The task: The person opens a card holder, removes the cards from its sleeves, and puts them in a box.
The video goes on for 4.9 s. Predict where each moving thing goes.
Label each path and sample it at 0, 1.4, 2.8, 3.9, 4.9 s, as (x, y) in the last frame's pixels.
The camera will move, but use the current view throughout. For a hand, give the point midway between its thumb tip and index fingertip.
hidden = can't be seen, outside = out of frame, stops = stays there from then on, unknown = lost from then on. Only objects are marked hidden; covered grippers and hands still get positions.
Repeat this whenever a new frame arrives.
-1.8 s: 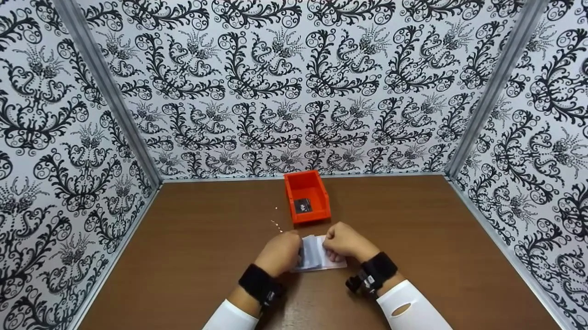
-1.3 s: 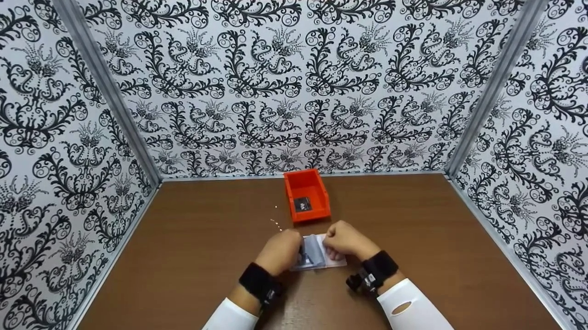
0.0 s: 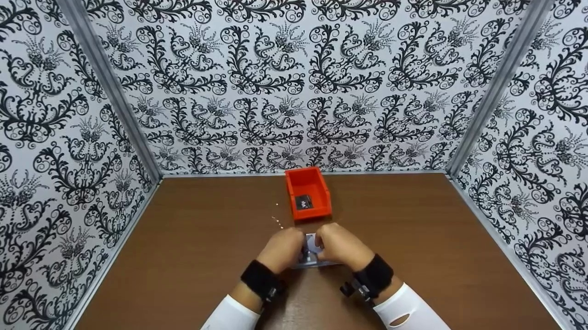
black VIP card: (307, 251) (307, 251) (307, 251) (314, 246) (325, 235)
right hand: (322, 254) (342, 245) (324, 244) (324, 245) (332, 238)

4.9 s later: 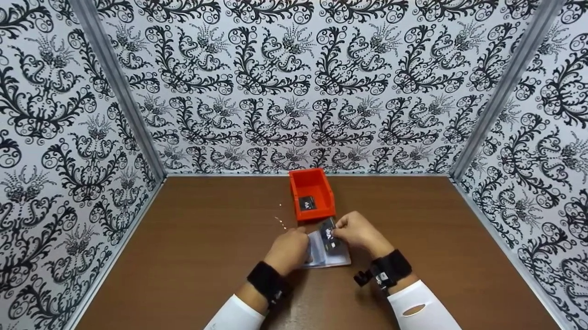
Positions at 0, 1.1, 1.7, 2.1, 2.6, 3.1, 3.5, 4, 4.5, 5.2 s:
black VIP card: (329, 236) (313, 190) (309, 193) (307, 198) (309, 203) stops
right hand: (336, 239) (322, 199) (318, 201) (317, 205) (321, 204) (326, 226) (329, 243) stops

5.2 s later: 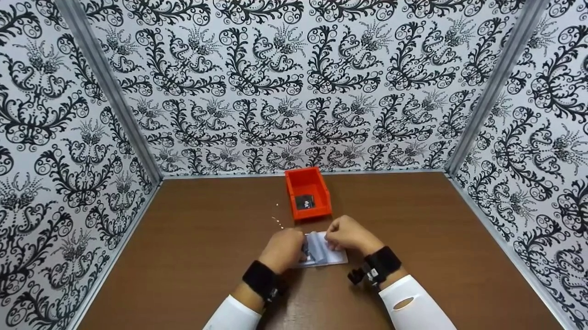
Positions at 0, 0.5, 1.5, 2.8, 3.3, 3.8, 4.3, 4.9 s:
right hand: (328, 243) (324, 245) (324, 253) (341, 244) (316, 246) stops

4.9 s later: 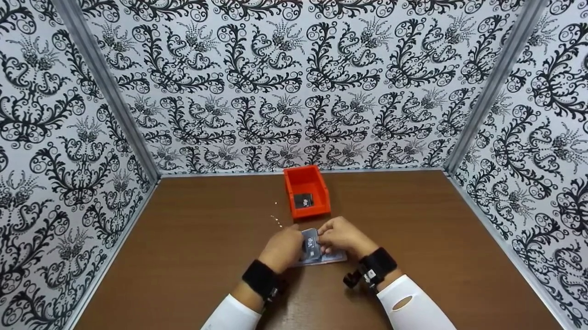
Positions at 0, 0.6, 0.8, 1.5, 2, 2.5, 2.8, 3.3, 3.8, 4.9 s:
black VIP card: (311, 245) (313, 244) (313, 244) (325, 238) (326, 221) (317, 199) (310, 187) (307, 187) (303, 195) (303, 200)
right hand: (319, 243) (319, 241) (319, 244) (330, 238) (331, 223) (323, 201) (316, 190) (316, 193) (312, 198) (326, 208)

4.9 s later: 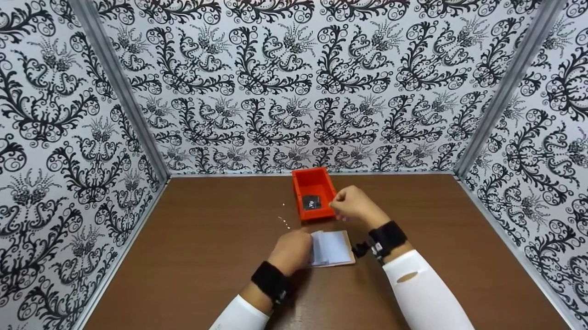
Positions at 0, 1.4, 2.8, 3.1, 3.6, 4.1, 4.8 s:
right hand: (334, 211) (338, 246) (331, 248) (325, 254) (331, 253) (335, 249) (347, 243)

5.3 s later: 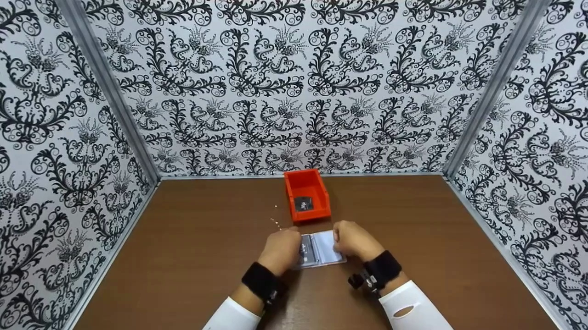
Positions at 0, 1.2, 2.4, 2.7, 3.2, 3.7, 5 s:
black VIP card: (307, 250) (307, 250) (310, 249) (310, 249) (313, 247) (314, 247) (320, 215)
right hand: (341, 247) (323, 247) (320, 245) (318, 244) (322, 243) (318, 249) (326, 217)

